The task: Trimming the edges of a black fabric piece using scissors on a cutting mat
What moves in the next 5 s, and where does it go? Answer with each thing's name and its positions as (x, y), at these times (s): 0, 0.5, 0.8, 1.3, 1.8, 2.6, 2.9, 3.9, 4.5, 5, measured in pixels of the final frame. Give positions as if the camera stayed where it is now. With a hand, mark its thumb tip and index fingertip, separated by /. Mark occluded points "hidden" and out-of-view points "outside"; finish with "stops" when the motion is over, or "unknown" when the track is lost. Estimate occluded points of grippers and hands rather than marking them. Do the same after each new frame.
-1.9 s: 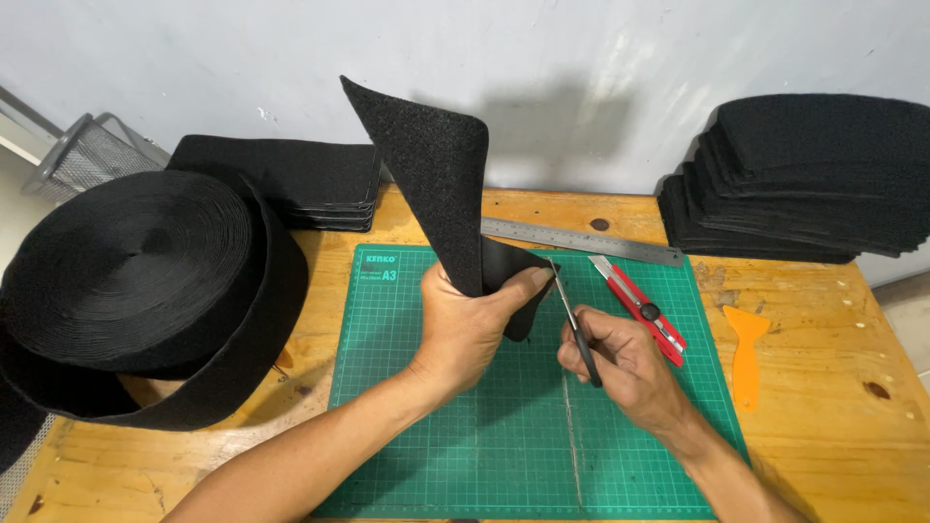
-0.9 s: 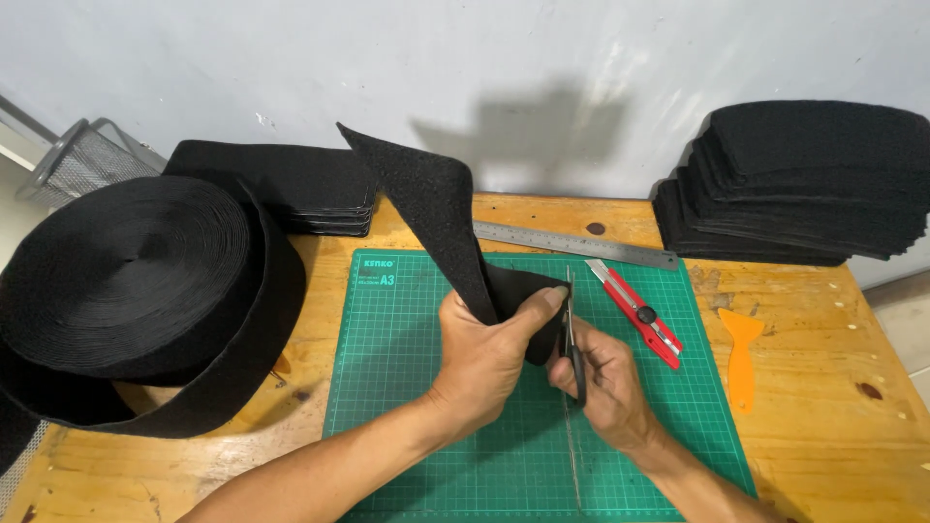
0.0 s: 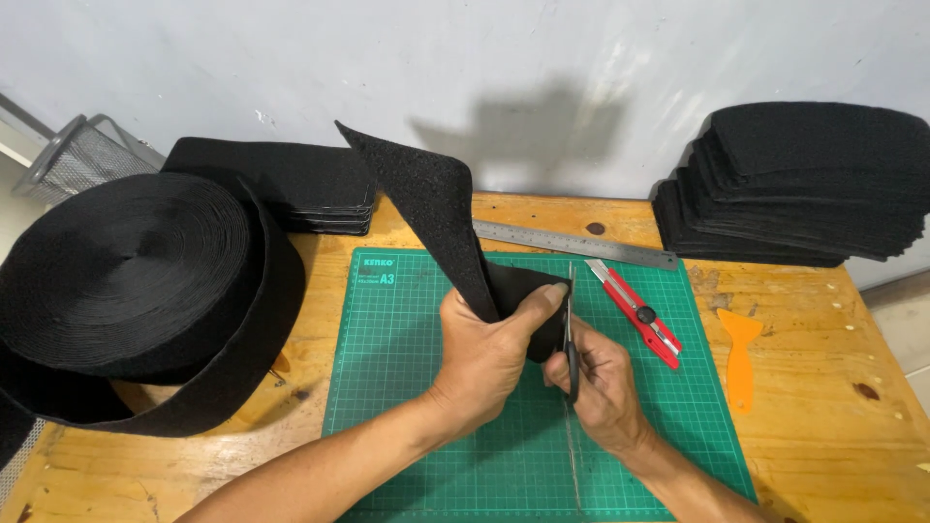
black rectangular fabric piece: (456, 247) (461, 238) (464, 231) (466, 216) (472, 206) (483, 206) (486, 206) (505, 211) (507, 214) (511, 217)
left hand: (560, 286)/(546, 313) (556, 286)/(547, 302) (558, 283)/(530, 308) (554, 282)/(509, 299) (547, 284)/(513, 294) (546, 291)/(524, 296) (542, 291)/(526, 292) (538, 301)/(526, 299) (533, 303)/(522, 296) (533, 300)/(515, 296)

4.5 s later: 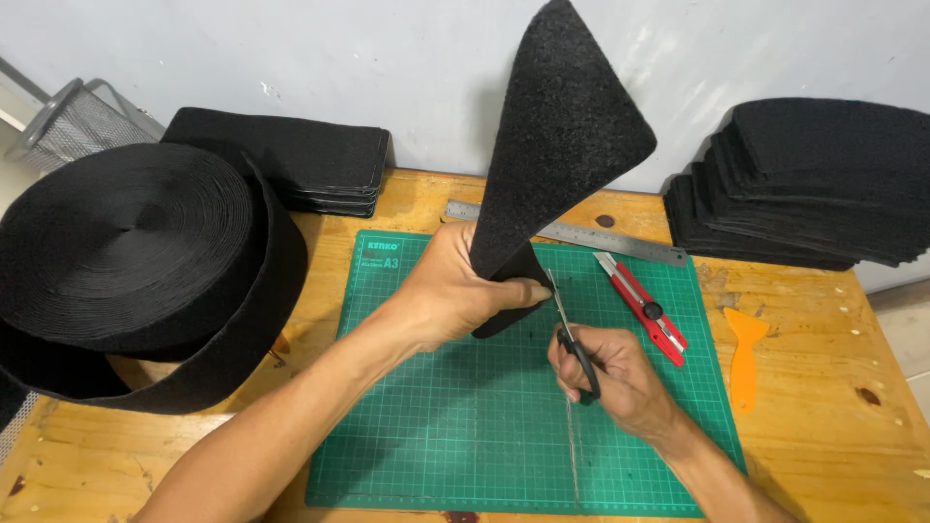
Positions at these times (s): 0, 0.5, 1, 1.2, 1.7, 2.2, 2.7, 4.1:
black rectangular fabric piece: (523, 200) (527, 204) (529, 205) (528, 209) (478, 206) (485, 219) (493, 224) (502, 221)
black-handled scissors: (568, 336) (568, 336) (565, 335) (565, 335) (610, 308) (575, 321) stops
left hand: (545, 294)/(534, 286) (545, 290)/(527, 286) (540, 286)/(502, 269) (539, 289)/(509, 274) (544, 245)/(522, 243) (563, 256)/(539, 265) (564, 260)/(539, 273) (565, 264)/(542, 284)
right hand: (559, 361)/(560, 379) (565, 366)/(553, 378) (566, 363)/(553, 381) (553, 363)/(557, 382) (609, 327)/(582, 347) (559, 344)/(562, 360) (546, 336)/(531, 333) (565, 341)/(559, 360)

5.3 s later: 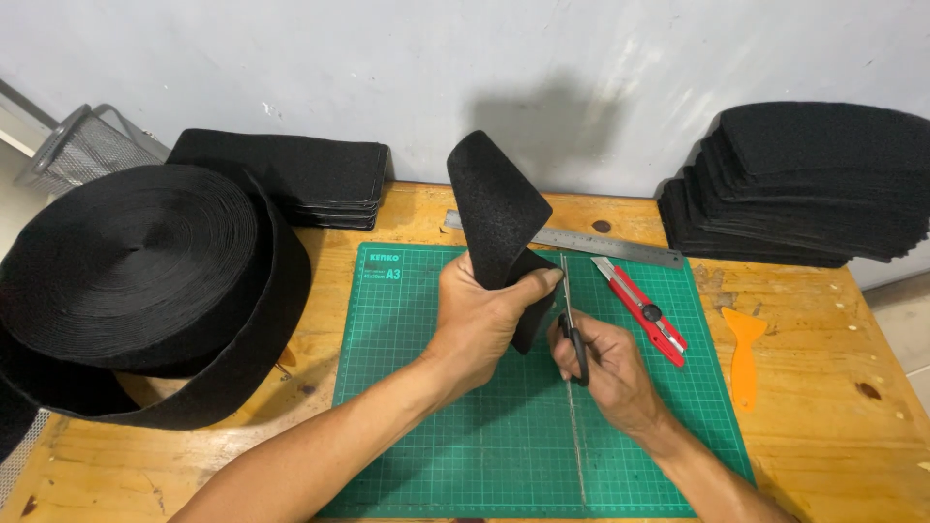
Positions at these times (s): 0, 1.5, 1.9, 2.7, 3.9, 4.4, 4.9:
black rectangular fabric piece: (498, 232) (497, 231) (496, 229) (501, 227) (508, 261) (491, 247) (440, 222)
black-handled scissors: (571, 321) (571, 319) (568, 321) (572, 323) (615, 302) (671, 266) (703, 270)
left hand: (558, 271)/(533, 290) (558, 273)/(539, 286) (556, 270)/(534, 286) (558, 272)/(535, 286) (570, 280)/(551, 280) (563, 278)/(543, 269) (517, 222)/(501, 216)
right hand: (560, 344)/(560, 368) (556, 341)/(558, 362) (554, 345)/(554, 363) (565, 347)/(565, 372) (580, 310)/(599, 279) (625, 284)/(652, 268) (676, 281)/(662, 260)

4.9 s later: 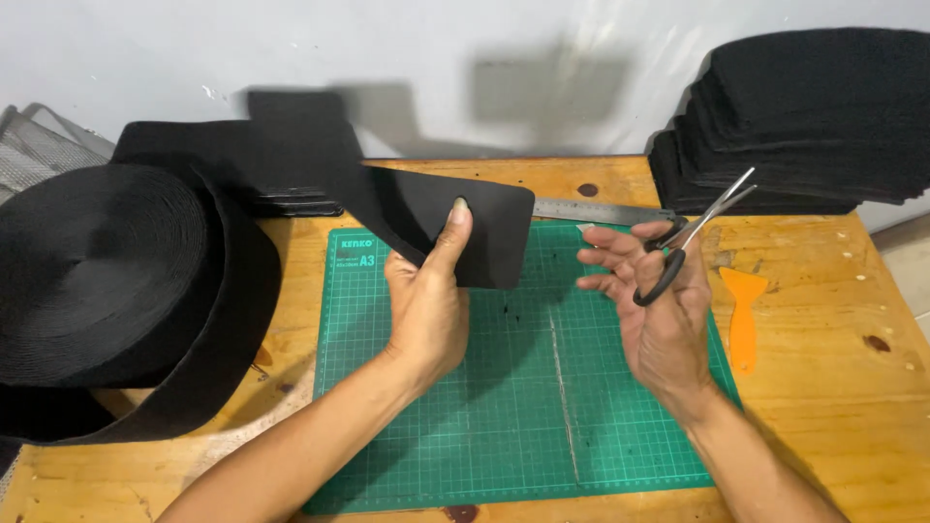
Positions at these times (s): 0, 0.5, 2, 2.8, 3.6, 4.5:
black rectangular fabric piece: (389, 206) (431, 244) (517, 211) (416, 140) (462, 159) (559, 202)
black-handled scissors: (686, 237) (604, 269) (678, 212) (566, 296) (587, 287) (587, 287)
left hand: (475, 199)/(459, 194) (503, 227)/(487, 215) (424, 173)/(413, 174) (318, 124)/(311, 143) (358, 133)/(350, 142) (442, 232)/(462, 187)
right hand: (656, 252)/(643, 228) (569, 286)/(605, 255) (633, 233)/(671, 221) (558, 328)/(587, 307) (619, 248)/(610, 236) (650, 233)/(670, 207)

